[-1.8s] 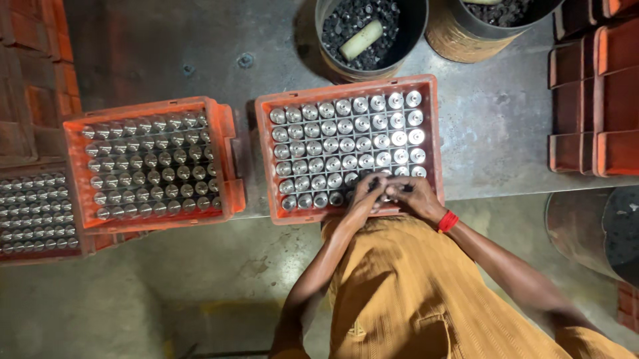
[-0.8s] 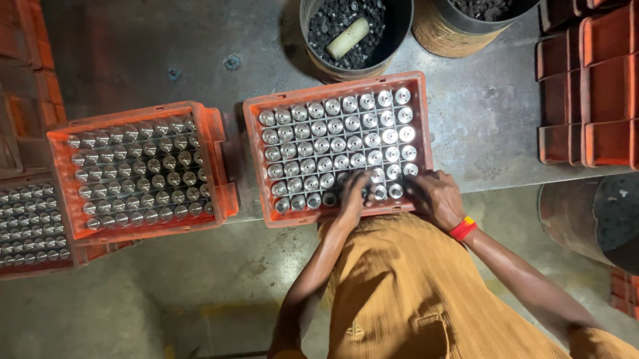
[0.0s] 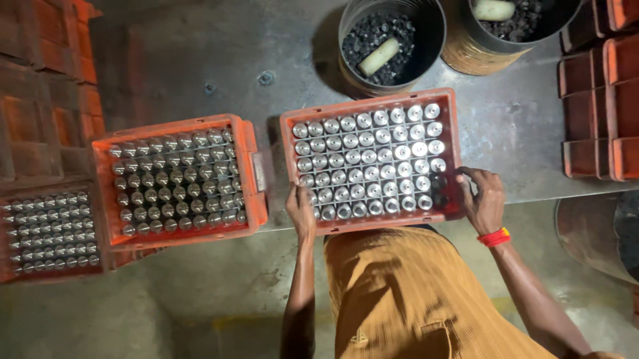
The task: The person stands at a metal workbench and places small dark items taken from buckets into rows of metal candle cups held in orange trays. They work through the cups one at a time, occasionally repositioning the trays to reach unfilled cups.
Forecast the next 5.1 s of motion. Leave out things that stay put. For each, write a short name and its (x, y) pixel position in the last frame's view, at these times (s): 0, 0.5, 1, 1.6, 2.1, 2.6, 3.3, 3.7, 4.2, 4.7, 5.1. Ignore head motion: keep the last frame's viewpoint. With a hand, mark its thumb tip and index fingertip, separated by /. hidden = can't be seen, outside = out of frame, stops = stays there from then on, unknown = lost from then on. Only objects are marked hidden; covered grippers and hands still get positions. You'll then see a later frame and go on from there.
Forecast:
handful of small black pieces: (345, 198) (309, 187) (351, 214) (312, 221) (328, 211) (320, 215) hidden hidden hidden hidden hidden
left hand: (300, 184)/(309, 190) (298, 173)/(307, 182) (346, 197)/(352, 188) (298, 210)/(304, 208) (330, 203)/(329, 195) (317, 203)/(323, 195) (304, 189)/(306, 187) (306, 159)/(291, 163) (297, 162)/(288, 163) (291, 162)/(282, 167) (293, 160)/(283, 170)
right hand: (458, 179)/(460, 173) (420, 176)/(421, 167) (373, 199)/(368, 190) (330, 206)/(317, 195) (328, 207)/(326, 201) (339, 202)/(331, 188) (357, 203)/(345, 191) (373, 133)/(374, 127) (365, 93)/(365, 84) (368, 107)/(349, 90) (357, 79)/(359, 73)

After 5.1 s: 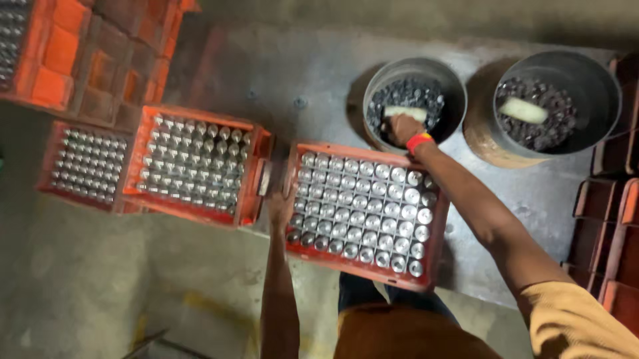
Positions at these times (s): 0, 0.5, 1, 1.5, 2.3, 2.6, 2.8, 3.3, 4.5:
handful of small black pieces: hidden (420, 161) (338, 250) (338, 249) (324, 242) (344, 245) (350, 247) (334, 246) (346, 248)
left hand: (300, 179)/(289, 184) (292, 183)/(284, 177) (342, 229)/(358, 230) (346, 225)/(358, 226) (318, 231)/(327, 230) (337, 233)/(347, 234) (346, 235)/(352, 237) (330, 235)/(340, 236) (345, 231)/(354, 233)
right hand: (382, 129)/(387, 123) (424, 134)/(417, 141) (319, 241)/(326, 240) (335, 235)/(334, 228) (351, 243)/(347, 224) (347, 243)/(353, 231) (353, 246)/(359, 238) (371, 248)/(369, 232) (375, 254)/(374, 234)

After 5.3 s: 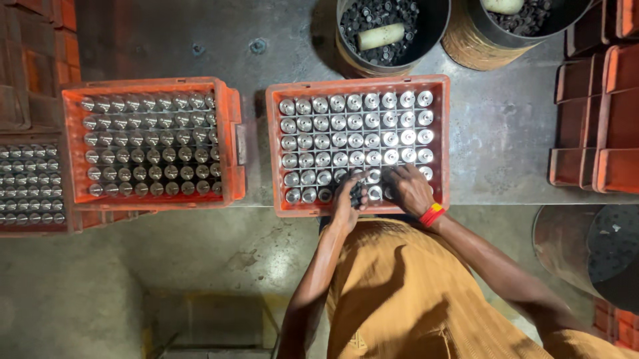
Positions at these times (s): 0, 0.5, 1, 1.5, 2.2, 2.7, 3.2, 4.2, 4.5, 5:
handful of small black pieces: (356, 194) (388, 194) (383, 193) (371, 194) (369, 195) (368, 195) (344, 218) (320, 196) (310, 205) (327, 198)
left hand: (354, 179)/(365, 176) (386, 175)/(388, 170) (380, 175)/(388, 175) (368, 177)/(375, 181) (372, 173)/(383, 176) (365, 177)/(376, 170) (336, 198)/(343, 204) (314, 182)/(318, 176) (305, 188)/(312, 183) (321, 180)/(329, 176)
right hand: (394, 189)/(389, 172) (389, 186)/(385, 184) (388, 187)/(391, 175) (417, 184)/(411, 167) (419, 179)/(418, 167) (424, 180)/(421, 163) (363, 184)/(358, 184) (330, 176)/(328, 169) (327, 168)/(315, 157) (336, 185)/(332, 177)

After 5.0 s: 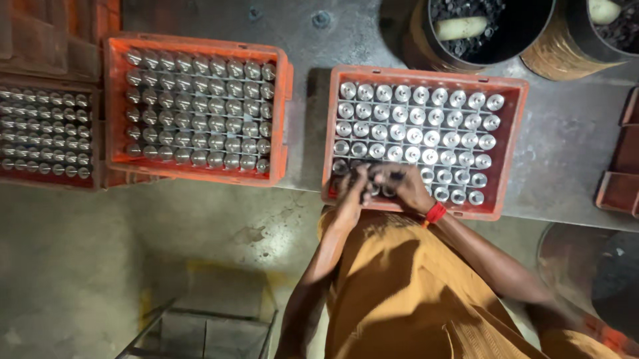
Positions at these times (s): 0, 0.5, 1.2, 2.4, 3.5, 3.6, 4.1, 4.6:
handful of small black pieces: (364, 189) (353, 183) (363, 185) (397, 184) (395, 184) (395, 184) hidden hidden
left hand: (362, 170)/(369, 167) (347, 166)/(355, 164) (361, 166)/(369, 167) (397, 168)/(397, 170) (393, 169)/(397, 172) (398, 170)/(402, 171) (418, 174)/(420, 168) (399, 169)/(402, 167)
right hand: (377, 177)/(373, 168) (377, 160)/(376, 150) (397, 166)/(388, 151) (409, 177)/(407, 168) (442, 171)/(436, 156) (439, 169)/(432, 154) (448, 174)/(449, 162) (449, 171)/(444, 159)

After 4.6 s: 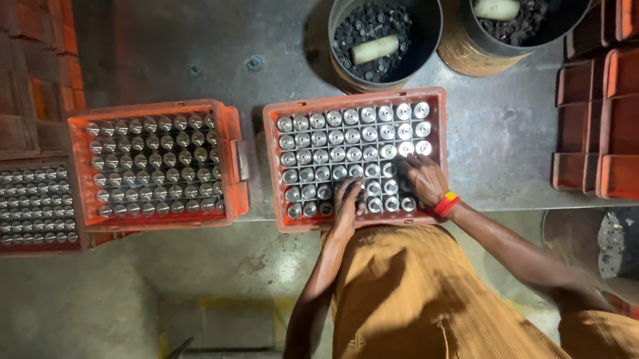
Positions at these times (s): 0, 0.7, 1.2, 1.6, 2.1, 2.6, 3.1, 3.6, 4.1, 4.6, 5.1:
handful of small black pieces: hidden hidden hidden (378, 39) (371, 188) (366, 193) (367, 200) (334, 199) (296, 204) (310, 194) (310, 200)
left hand: (359, 183)/(363, 180) (318, 187)/(321, 182) (313, 192)/(317, 187) (316, 192)/(321, 188) (364, 170)/(383, 162) (356, 180)/(369, 179) (359, 186)/(366, 179) (331, 184)/(337, 185) (289, 185)/(298, 183) (300, 180)/(308, 176) (300, 179)/(312, 174)
right hand: (408, 177)/(402, 166) (358, 96)/(344, 76) (367, 92)/(345, 71) (362, 26)/(364, 22) (360, 194)/(365, 188) (432, 174)/(425, 158) (424, 173)/(418, 160) (343, 174)/(341, 165) (306, 162)/(300, 154) (325, 166)/(322, 160) (320, 163)/(317, 148)

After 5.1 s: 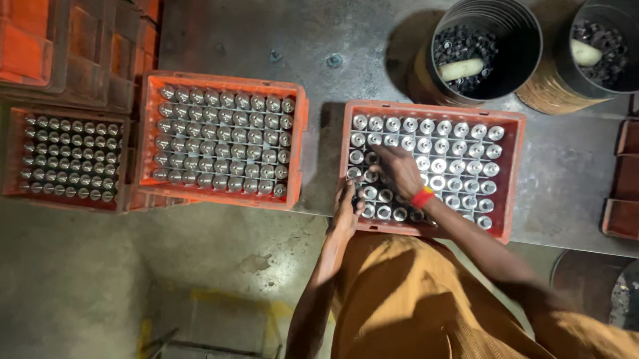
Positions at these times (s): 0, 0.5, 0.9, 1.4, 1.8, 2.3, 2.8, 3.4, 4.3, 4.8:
handful of small black pieces: (356, 202) (363, 199) (370, 198) (373, 200) (377, 197) (386, 199) (400, 194) (391, 199) hidden hidden
pale cream cylinder: (461, 70) (461, 70) (461, 70) (461, 70) (461, 70) (461, 70) (461, 70) (461, 70) (461, 70) (456, 56)
left hand: (351, 180)/(362, 177) (362, 183)/(368, 182) (372, 183)/(373, 175) (374, 180)/(376, 185) (375, 178)/(387, 176) (382, 182)/(384, 178) (406, 187)/(407, 182) (392, 177)/(404, 182) (385, 185)/(388, 185) (356, 190)/(355, 187)
right hand: (374, 168)/(374, 153) (397, 171)/(386, 158) (391, 175)/(394, 157) (411, 167)/(407, 157) (403, 173)/(408, 156) (419, 174)/(414, 162) (408, 194)/(406, 190) (429, 173)/(428, 160) (449, 173)/(448, 167) (415, 94)/(408, 66)

